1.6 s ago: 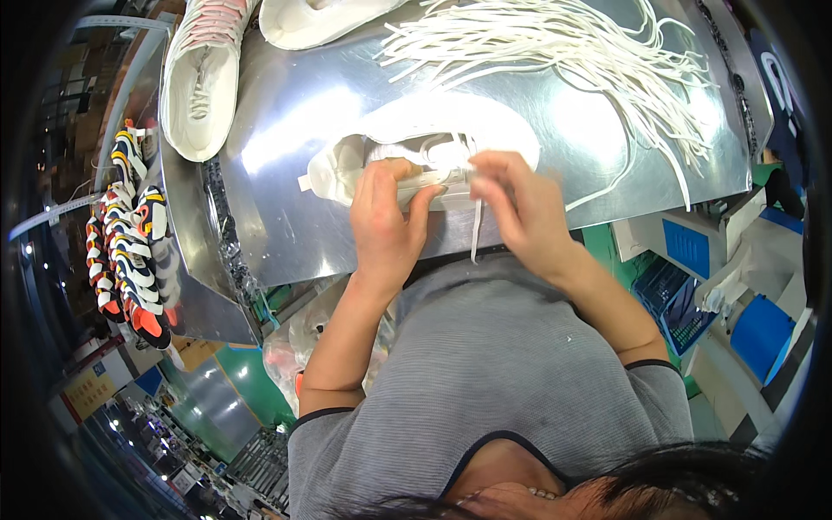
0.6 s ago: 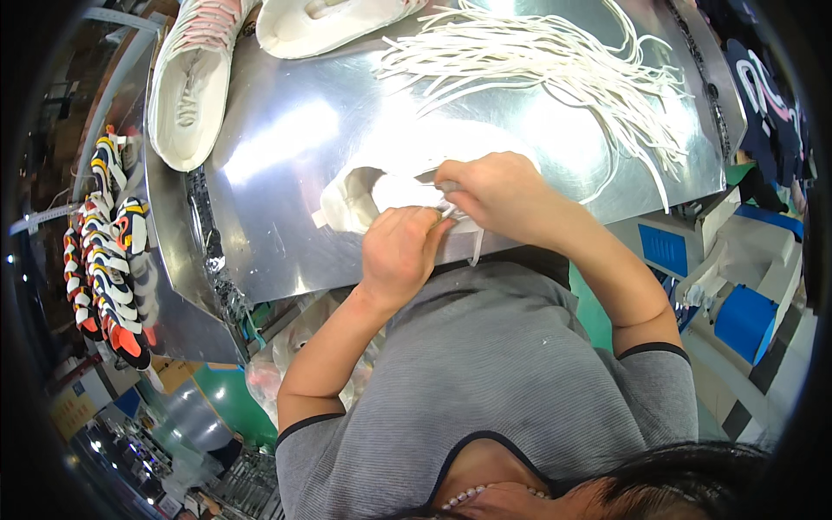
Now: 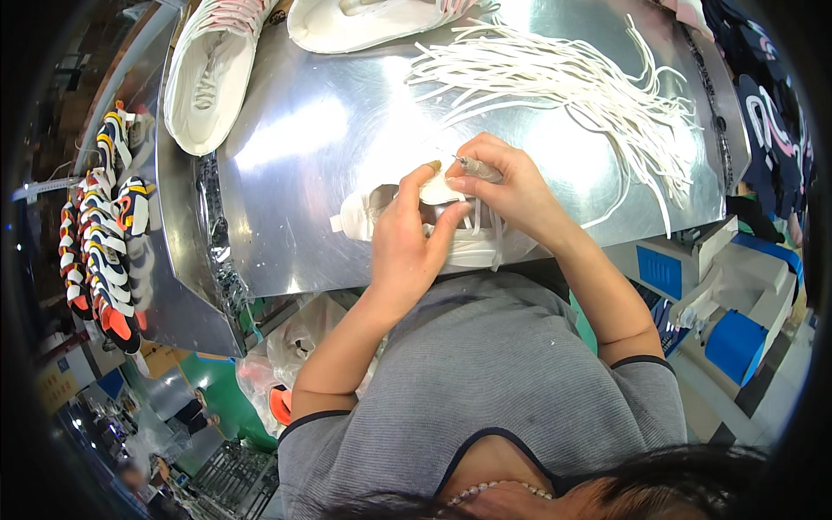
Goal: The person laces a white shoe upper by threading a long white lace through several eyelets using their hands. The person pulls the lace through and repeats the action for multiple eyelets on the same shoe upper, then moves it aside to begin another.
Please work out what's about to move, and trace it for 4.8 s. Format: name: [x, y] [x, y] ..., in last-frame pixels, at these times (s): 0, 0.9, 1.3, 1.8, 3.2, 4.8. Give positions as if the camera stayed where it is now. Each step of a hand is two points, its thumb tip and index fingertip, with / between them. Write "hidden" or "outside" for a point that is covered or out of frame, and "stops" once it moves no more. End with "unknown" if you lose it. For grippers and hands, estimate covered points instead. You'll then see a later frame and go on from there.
white shoe upper: [435, 214] [445, 214] [452, 198] [458, 175] [467, 167] [460, 190]
white shoelace: [474, 214] [468, 221] [487, 202] [483, 194] [489, 177] [508, 211]
metal lacing hook tool: [478, 169] [467, 194] [534, 188] [515, 224] [518, 212] hidden
left hand: [463, 209]/[429, 169] [451, 214]/[442, 181] [443, 198]/[432, 161] [465, 220]/[461, 190] [487, 205]/[472, 192] [466, 232]/[477, 225]
right hand: [456, 185]/[453, 175] [478, 207]/[480, 197] [529, 202]/[534, 192] [498, 230]/[500, 220] [522, 220]/[527, 217] unknown

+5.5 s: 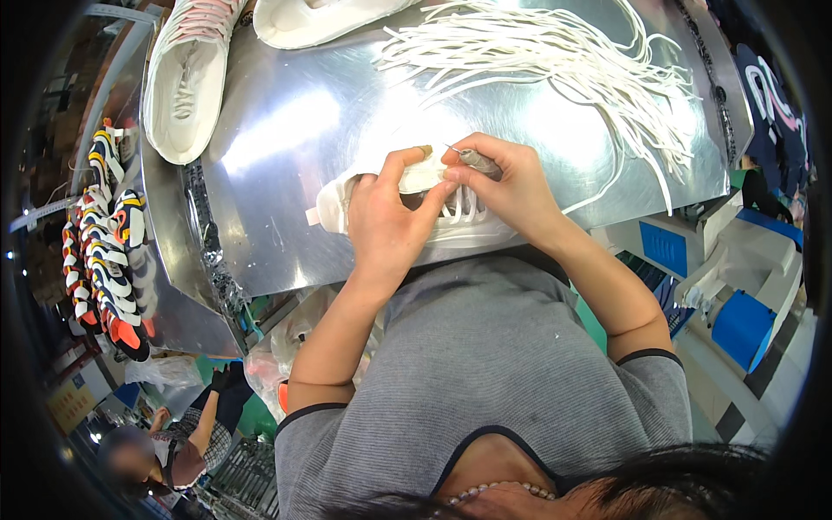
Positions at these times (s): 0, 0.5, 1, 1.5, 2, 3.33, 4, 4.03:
white shoe upper: [422, 195] [428, 190] [431, 198] [428, 192] [433, 192] [442, 188] [433, 181] [432, 180]
white shoelace: [458, 204] [460, 204] [450, 211] [457, 200] [452, 208] [474, 189] [466, 186] [465, 185]
metal lacing hook tool: [476, 161] [476, 183] [478, 178] [479, 173] hidden hidden [477, 223] [477, 223]
left hand: [446, 188]/[421, 155] [445, 188]/[426, 156] [426, 199]/[422, 170] [432, 188]/[403, 145] [445, 199]/[428, 154] [451, 235]/[443, 214] [445, 228]/[434, 210] [445, 228]/[434, 210]
right hand: [452, 173]/[450, 157] [478, 192]/[487, 186] [455, 190]/[462, 171] [477, 181]/[471, 166] [463, 204]/[455, 196] [483, 229]/[471, 211] [483, 235]/[487, 219] [482, 234]/[487, 219]

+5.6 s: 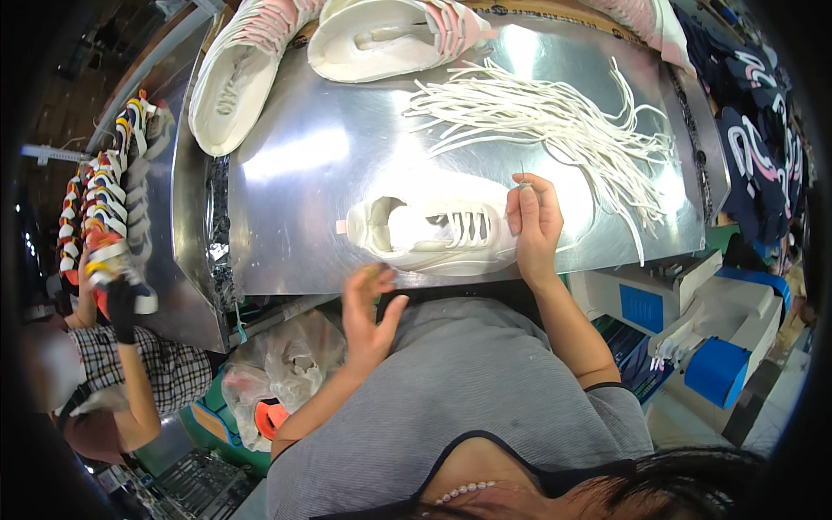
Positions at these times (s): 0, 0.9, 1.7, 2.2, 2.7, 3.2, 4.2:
white shoe upper: [435, 224] [236, 100] [238, 89] stops
white shoe upper: [390, 42] [390, 42] [309, 169] [389, 219] [340, 211] [377, 187] [372, 208]
white shoelace: hidden [555, 251] hidden hidden [409, 248] [417, 230] [445, 282]
metal lacing hook tool: [524, 185] hidden hidden hidden [413, 175] [445, 182] hidden
left hand: [403, 297]/[382, 267] [278, 85]/[270, 71] [368, 160]/[350, 138] [361, 208]/[349, 194] [337, 194]/[341, 204] [384, 167]/[415, 174] [409, 204]/[411, 186]
right hand: [523, 189]/[513, 178] [564, 262]/[567, 255] [593, 198]/[594, 200] [457, 183]/[464, 185] [393, 187]/[397, 169] [418, 194]/[430, 177] [427, 195]/[437, 190]

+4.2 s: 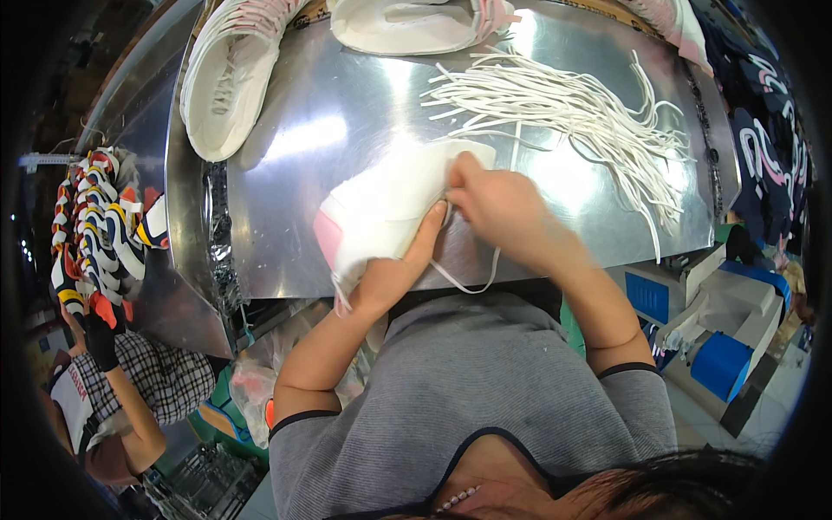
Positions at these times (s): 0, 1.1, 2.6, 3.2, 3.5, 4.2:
white shoe upper: [397, 208] [391, 93] [423, 182] [434, 191] [424, 184] [438, 174]
white shoelace: [474, 286] [437, 130] [488, 194] [473, 194] [489, 216] [474, 236]
metal lacing hook tool: hidden [494, 175] [518, 174] [534, 218] [541, 239] [554, 160]
left hand: [439, 205]/[440, 184] [405, 163]/[413, 134] [462, 195]/[452, 192] [464, 221]/[468, 205] [436, 227]/[447, 215] [471, 191]/[472, 202]
right hand: [455, 193]/[465, 187] [462, 190]/[457, 166] [508, 181]/[516, 170] [478, 213]/[486, 205] [536, 245]/[539, 229] [526, 167]/[533, 147]

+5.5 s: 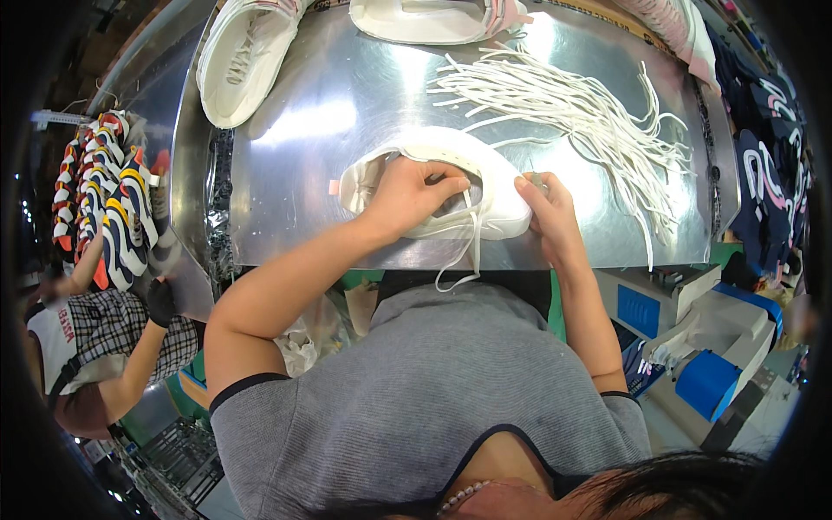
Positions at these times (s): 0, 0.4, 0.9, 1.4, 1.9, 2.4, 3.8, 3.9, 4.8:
white shoe upper: [439, 182] [433, 181] [450, 173] [465, 159] [450, 153] [430, 167] [435, 170] [443, 169] [450, 174]
white shoelace: [474, 221] [467, 218] [368, 166] [505, 184] [483, 177] [473, 191] [481, 202] [483, 201] [480, 185]
metal lacing hook tool: [537, 183] [537, 189] [561, 173] [550, 195] [506, 165] [490, 167] [492, 150] [493, 148] [485, 212]
left hand: [461, 188]/[461, 186] [430, 177]/[427, 177] [185, 194]/[183, 194] [484, 170]/[488, 163] [465, 167]/[467, 153] [462, 155]/[457, 161] [472, 188]/[466, 166] [460, 214]/[455, 199] [455, 204]/[437, 187]
right hand: [516, 183]/[518, 184] [510, 182]/[521, 172] [542, 164]/[550, 158] [518, 198]/[516, 176] [484, 173]/[480, 170] [470, 170]/[480, 155] [492, 160]/[494, 147] [489, 158]/[495, 145] [488, 220]/[492, 206]

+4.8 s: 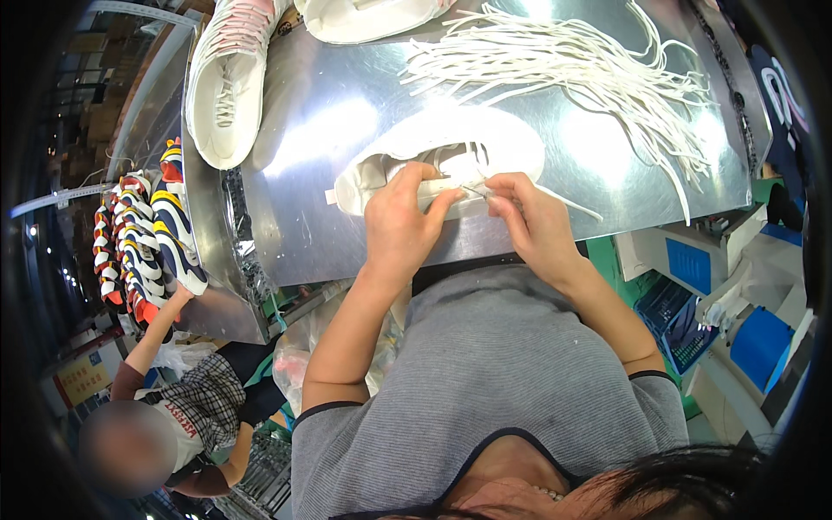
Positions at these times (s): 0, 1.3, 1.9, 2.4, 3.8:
white shoe upper: [442, 162] [438, 192] [434, 199] [426, 204] [444, 199]
white shoelace: [477, 166] [470, 215] [482, 205] [468, 206] [476, 213]
metal lacing hook tool: [487, 195] [471, 186] [499, 160] [473, 164] [482, 190]
left hand: [455, 192]/[431, 179] [470, 229]/[457, 225] [476, 231]/[455, 190] [455, 194]/[435, 177] [454, 203]/[444, 181]
right hand: [492, 202]/[493, 187] [470, 202]/[463, 187] [467, 178]/[464, 169] [451, 180]/[450, 170] [491, 199]/[500, 192]

